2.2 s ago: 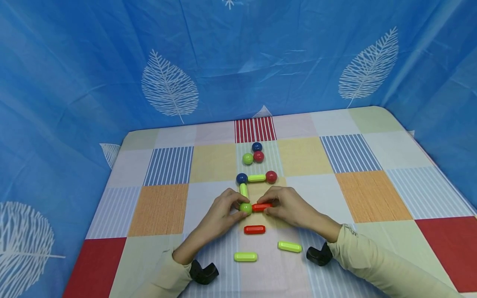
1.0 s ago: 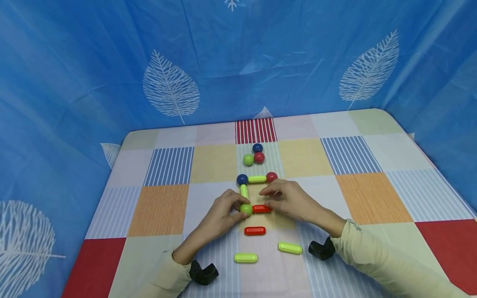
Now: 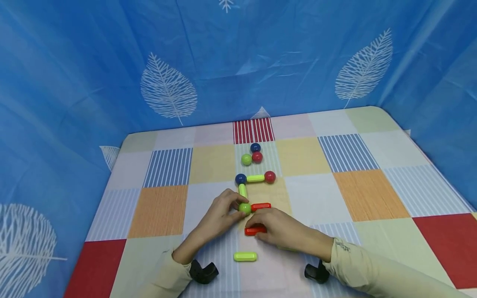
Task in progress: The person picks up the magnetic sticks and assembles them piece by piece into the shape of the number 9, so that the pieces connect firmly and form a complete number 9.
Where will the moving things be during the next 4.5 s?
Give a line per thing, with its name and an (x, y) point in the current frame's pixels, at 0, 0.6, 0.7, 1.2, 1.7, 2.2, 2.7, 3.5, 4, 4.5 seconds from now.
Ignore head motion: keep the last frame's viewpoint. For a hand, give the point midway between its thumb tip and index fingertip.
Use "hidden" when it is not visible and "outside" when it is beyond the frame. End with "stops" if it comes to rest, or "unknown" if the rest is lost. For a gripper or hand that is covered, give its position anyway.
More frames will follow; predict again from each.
red magnetic stick: (254, 231) (286, 218) (288, 210) (279, 187) (277, 185) (274, 189) stops
right hand: (253, 233) (284, 219) (286, 212) (280, 188) (279, 186) (275, 188) (274, 188) (274, 188) (282, 173) (277, 146)

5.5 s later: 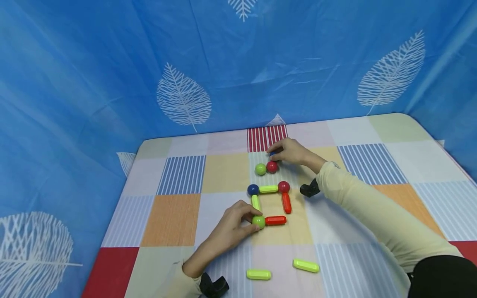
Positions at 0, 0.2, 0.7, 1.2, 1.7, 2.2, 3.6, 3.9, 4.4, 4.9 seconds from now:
blue magnetic ball: (272, 156) (283, 155) (306, 164) (322, 190) (310, 213) (297, 220) (292, 220) stops
right hand: (271, 156) (280, 155) (306, 161) (322, 187) (310, 211) (297, 219) (293, 202) (288, 181) (282, 186) (282, 185)

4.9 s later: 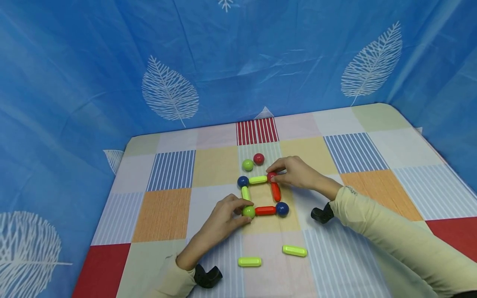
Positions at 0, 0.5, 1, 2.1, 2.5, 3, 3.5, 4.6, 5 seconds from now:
lime green magnetic stick: (295, 251) (295, 251) (295, 251) (295, 251) (295, 251) (295, 251) (295, 251) (291, 220) (286, 223)
right hand: (270, 176) (271, 176) (271, 176) (271, 176) (278, 174) (315, 213) (299, 248) (292, 219) (288, 220)

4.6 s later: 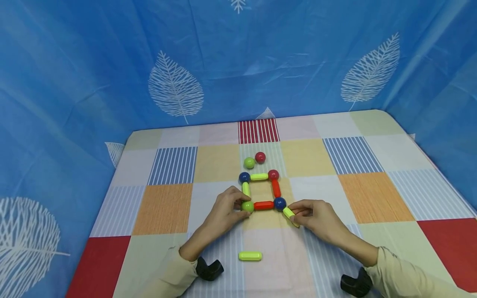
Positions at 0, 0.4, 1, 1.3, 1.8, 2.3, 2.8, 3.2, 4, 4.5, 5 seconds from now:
red magnetic stick: (276, 189) (276, 189) (276, 189) (276, 189) (276, 189) (278, 189) (288, 188) stops
blue magnetic ball: (279, 204) (279, 204) (279, 204) (279, 204) (279, 204) (282, 204) (292, 202) stops
red magnetic ball: (260, 157) (260, 157) (260, 157) (260, 157) (260, 157) (260, 157) (260, 157) (260, 157) (242, 155) (258, 222) (283, 240)
red magnetic stick: (264, 205) (264, 205) (264, 205) (264, 205) (264, 205) (266, 206) (277, 203) stops
green magnetic ball: (247, 207) (248, 206) (248, 207) (249, 207) (248, 207) (250, 207) (261, 204) stops
red magnetic ball: (274, 175) (274, 175) (274, 175) (274, 175) (274, 175) (276, 175) (287, 173) stops
blue magnetic ball: (244, 177) (244, 177) (244, 177) (244, 177) (244, 177) (247, 177) (258, 175) stops
lime green magnetic stick: (259, 176) (259, 176) (259, 176) (259, 176) (259, 176) (262, 177) (272, 175) stops
lime green magnetic stick: (246, 190) (246, 190) (246, 190) (246, 190) (246, 190) (248, 189) (259, 187) stops
left hand: (252, 208) (252, 208) (253, 208) (253, 208) (253, 209) (255, 208) (266, 204) (267, 157) (250, 155) (264, 223) (290, 244)
right hand: (292, 215) (288, 217) (286, 218) (286, 218) (289, 178) (278, 173) (288, 171) stops

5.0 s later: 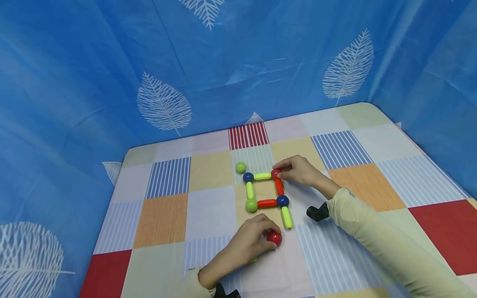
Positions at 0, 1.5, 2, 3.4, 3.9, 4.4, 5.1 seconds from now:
red magnetic ball: (274, 238) (290, 236) stops
lime green magnetic stick: (246, 258) (246, 258) (246, 258) (259, 237) (270, 236) stops
left hand: (281, 242) (270, 232) (251, 263) (264, 241) (275, 239) (278, 240) (274, 235)

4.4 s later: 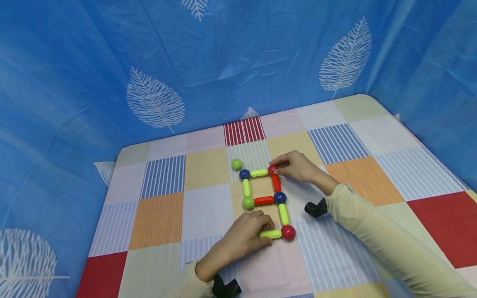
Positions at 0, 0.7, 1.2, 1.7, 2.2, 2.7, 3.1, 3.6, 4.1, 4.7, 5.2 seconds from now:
green magnetic ball: (236, 165) (236, 165) (236, 165) (237, 165) (221, 175) (220, 204) (236, 229) (252, 237) (252, 237) (251, 237) hidden
left hand: (275, 239) (271, 234) (243, 165) (243, 164) (226, 174) (225, 205) (242, 231) (259, 240) stops
right hand: (275, 168) (275, 168) (275, 170) (275, 171) (275, 170) (275, 170) (276, 170) (275, 170) (274, 175) (266, 232) (266, 241)

